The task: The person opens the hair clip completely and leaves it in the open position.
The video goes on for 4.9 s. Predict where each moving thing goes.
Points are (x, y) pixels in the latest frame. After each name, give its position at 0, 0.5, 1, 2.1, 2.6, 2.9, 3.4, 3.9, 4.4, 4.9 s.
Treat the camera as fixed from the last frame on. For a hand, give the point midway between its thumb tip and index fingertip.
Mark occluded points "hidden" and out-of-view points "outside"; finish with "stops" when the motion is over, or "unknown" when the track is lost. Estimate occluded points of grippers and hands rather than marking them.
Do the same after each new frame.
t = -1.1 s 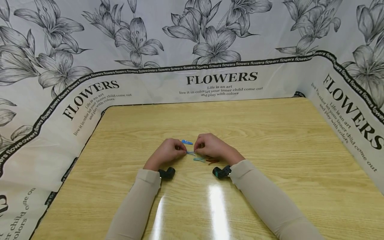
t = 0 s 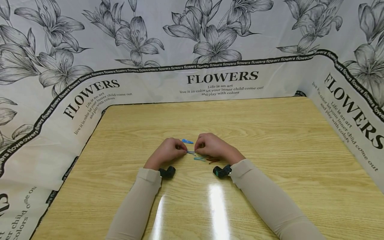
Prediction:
left hand: (193, 151) (193, 151) (192, 149) (190, 141) (190, 140) (190, 140) (190, 142) (190, 143) (190, 141) (191, 140)
right hand: (201, 151) (201, 151) (200, 149) (199, 142) (199, 143) (199, 143) (199, 143) (199, 142) (199, 140) (201, 139)

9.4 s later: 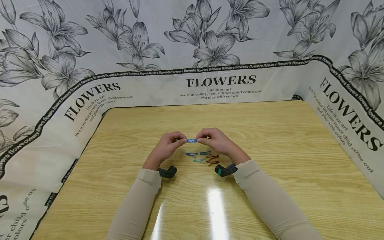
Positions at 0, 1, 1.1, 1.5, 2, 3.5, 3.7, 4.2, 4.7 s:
bright blue snap hair clip: (191, 141) (192, 141) (193, 141) (194, 142) (195, 143) (195, 148) stops
left hand: (193, 140) (195, 140) (195, 141) (196, 142) (196, 144) (198, 148) stops
right hand: (202, 140) (203, 140) (203, 140) (204, 140) (204, 141) (206, 145) stops

